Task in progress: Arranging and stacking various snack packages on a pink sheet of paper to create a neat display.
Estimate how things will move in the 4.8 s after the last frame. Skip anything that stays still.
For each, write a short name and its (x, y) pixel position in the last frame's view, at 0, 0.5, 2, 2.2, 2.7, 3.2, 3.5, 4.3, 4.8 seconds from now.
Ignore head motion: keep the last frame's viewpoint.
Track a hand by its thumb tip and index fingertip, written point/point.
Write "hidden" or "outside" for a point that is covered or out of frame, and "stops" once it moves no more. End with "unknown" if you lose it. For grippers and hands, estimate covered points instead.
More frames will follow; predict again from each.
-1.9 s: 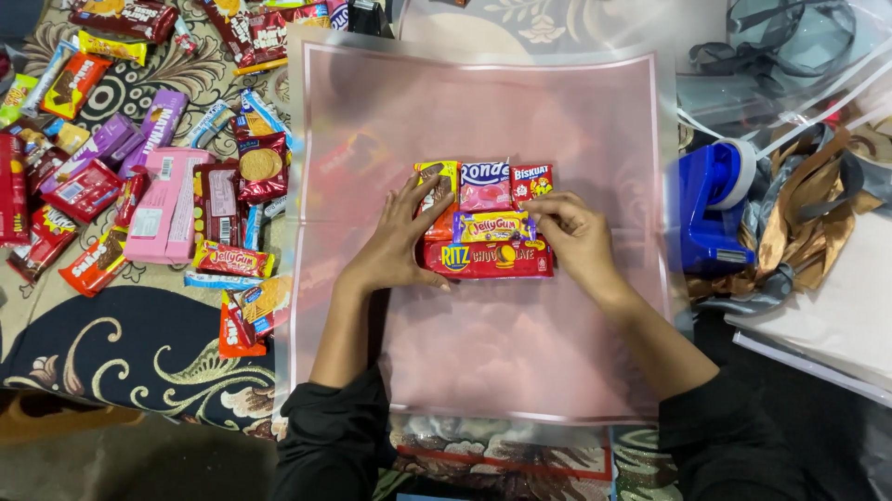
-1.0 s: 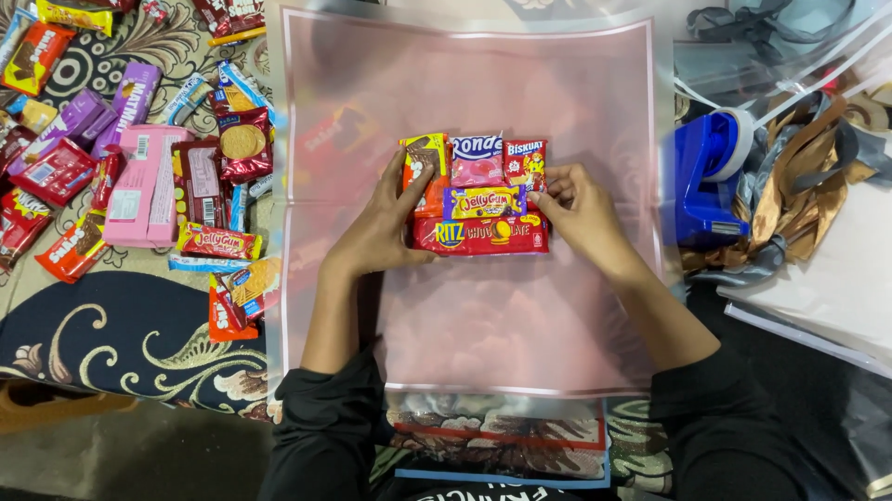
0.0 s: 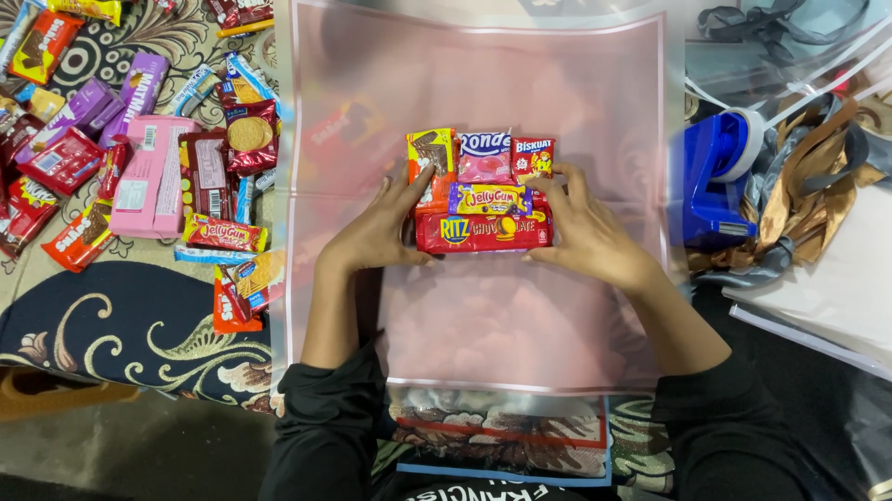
purple and yellow JellyGum packet: (491, 199) (491, 199) (496, 197) (497, 197) (563, 150) (589, 147) stops
orange and yellow snack packet: (431, 170) (432, 171) (441, 167) stops
left hand: (437, 269)/(440, 162) (408, 162)/(412, 129) (441, 182)/(426, 137) (440, 184)/(425, 137) (440, 179)/(422, 136) (433, 177)/(415, 137) (436, 176)/(420, 132) (429, 176)/(423, 135) (440, 176)/(421, 132)
right hand: (533, 259)/(528, 183) (580, 175)/(567, 147) (502, 213)/(512, 175) (504, 210)/(510, 183) (586, 161)/(578, 168) (546, 175)/(560, 139) (527, 186)/(538, 146) (525, 192)/(524, 159) (507, 185)/(518, 171)

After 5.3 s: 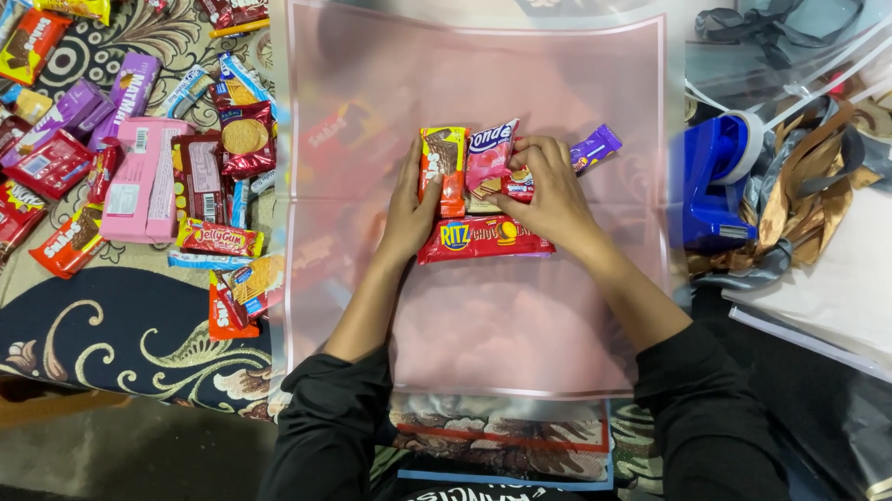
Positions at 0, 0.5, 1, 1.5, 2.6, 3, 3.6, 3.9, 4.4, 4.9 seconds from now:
red Biskuat packet: (521, 175) (530, 173) (525, 173) (537, 165) (537, 165) (537, 165) (537, 165) (537, 165) (540, 173) (540, 173)
left hand: (437, 177)/(418, 135) (435, 177)/(417, 137) (435, 178)/(417, 139) (431, 177)/(435, 140) (424, 179)/(429, 144) (422, 179)/(428, 145) (427, 178)/(430, 140) (434, 178)/(439, 141) (434, 173)/(442, 141) (458, 184)/(451, 140)
right hand: (495, 200)/(514, 171) (538, 149)/(542, 132) (528, 157)/(545, 137) (494, 189)/(494, 144) (504, 187)/(507, 175) (504, 189)/(504, 177) (488, 187)/(481, 160) (488, 189)/(475, 157) (534, 154)/(522, 125) (532, 166)/(557, 132)

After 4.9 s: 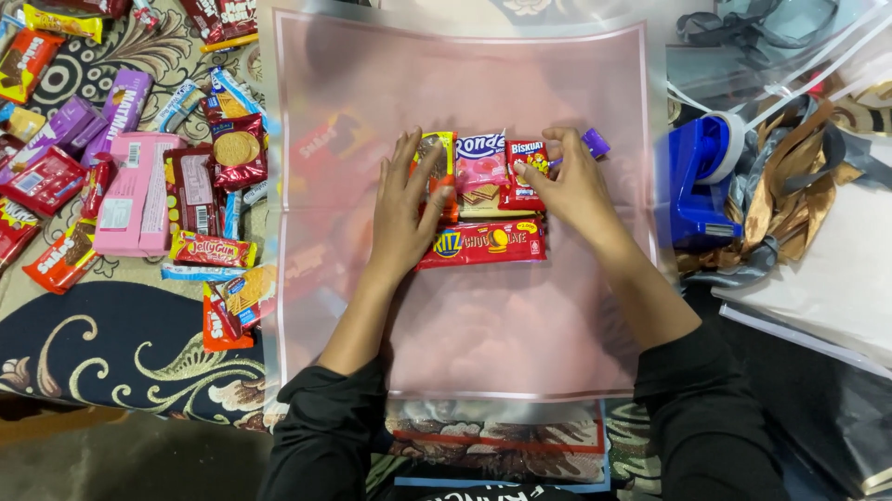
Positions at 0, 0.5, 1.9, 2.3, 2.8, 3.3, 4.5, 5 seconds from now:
orange and yellow snack packet: (438, 175) (425, 149) stops
red Biskuat packet: (525, 174) (533, 170) hidden hidden (570, 182) (542, 157) (531, 173) (531, 175)
left hand: (449, 187)/(442, 144) (498, 191)/(499, 139) (486, 175)/(492, 136) (490, 177)/(496, 142) (488, 177)/(495, 143) (490, 181)/(496, 143) (499, 187)/(503, 149) (498, 188)/(510, 145)
right hand: (524, 168)/(548, 133) (530, 162)/(552, 139) (519, 191)/(515, 170) (520, 198)/(516, 176) (556, 183)/(572, 145) (541, 134)/(567, 116) (527, 148)/(537, 144) (519, 148)/(524, 145)

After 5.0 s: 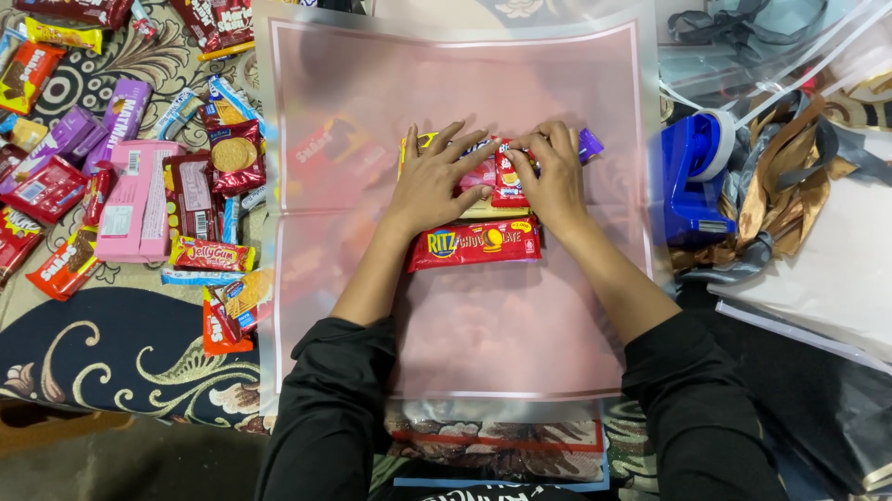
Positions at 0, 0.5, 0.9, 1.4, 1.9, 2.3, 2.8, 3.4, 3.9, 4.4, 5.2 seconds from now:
orange and yellow snack packet: (417, 153) (428, 180) (429, 180) (432, 178) (429, 175) stops
left hand: (490, 189)/(500, 147) (456, 171)/(466, 150) (459, 173)/(455, 126) (435, 161)/(443, 112) (437, 161)/(407, 126) (435, 165)/(405, 148) (429, 174)/(417, 152) (430, 178)/(411, 152) (425, 180)/(411, 150) (426, 181)/(424, 126) (432, 182)/(441, 142)
right hand: (510, 150)/(515, 147) (509, 155)/(512, 152) (507, 157)/(500, 151) (507, 156)/(499, 150) (506, 155)/(508, 149) (510, 158)/(529, 145) (519, 159)/(522, 153) (512, 173)/(524, 149) (510, 175)/(528, 150) stops

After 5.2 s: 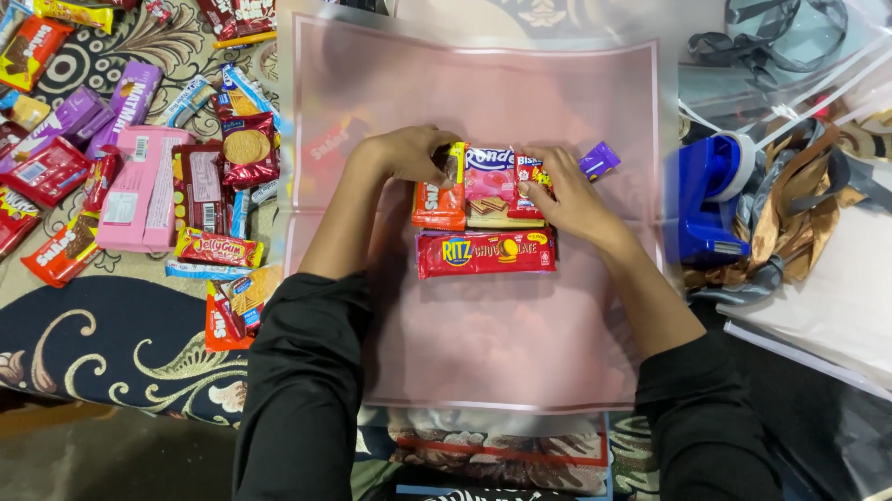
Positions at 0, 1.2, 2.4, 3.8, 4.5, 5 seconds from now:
left hand: (448, 189)/(458, 150) (452, 189)/(456, 177) (497, 226)/(502, 179) (515, 233)/(524, 188) (517, 233)/(517, 187) (516, 230)/(515, 187)
right hand: (522, 188)/(523, 149) (533, 189)/(528, 177) (532, 191)/(539, 168) (533, 189)/(540, 175) (744, 204)/(751, 209) (740, 222)/(742, 236)

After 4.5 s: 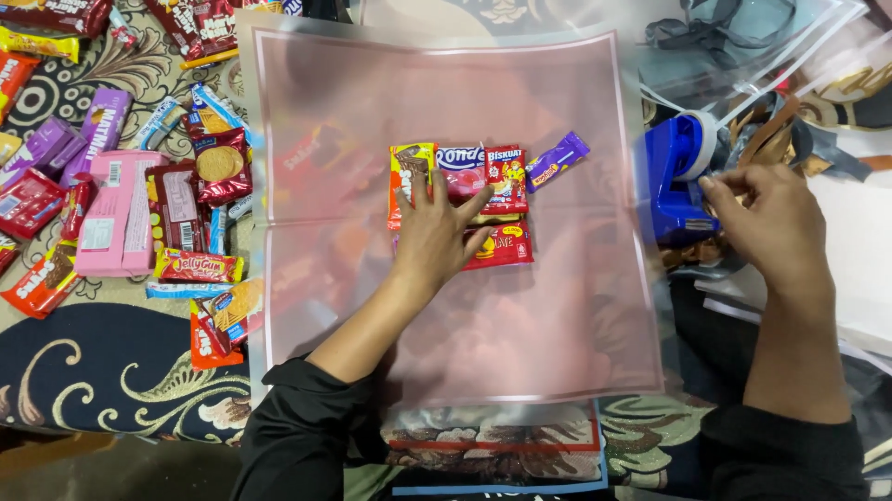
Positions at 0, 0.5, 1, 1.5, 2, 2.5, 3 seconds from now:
right hand: (707, 182)/(716, 186) (707, 199)/(711, 214) (699, 244)/(704, 251) (571, 193)/(578, 173) (507, 184)/(527, 153) (505, 151)/(503, 153) (510, 147)/(506, 148)

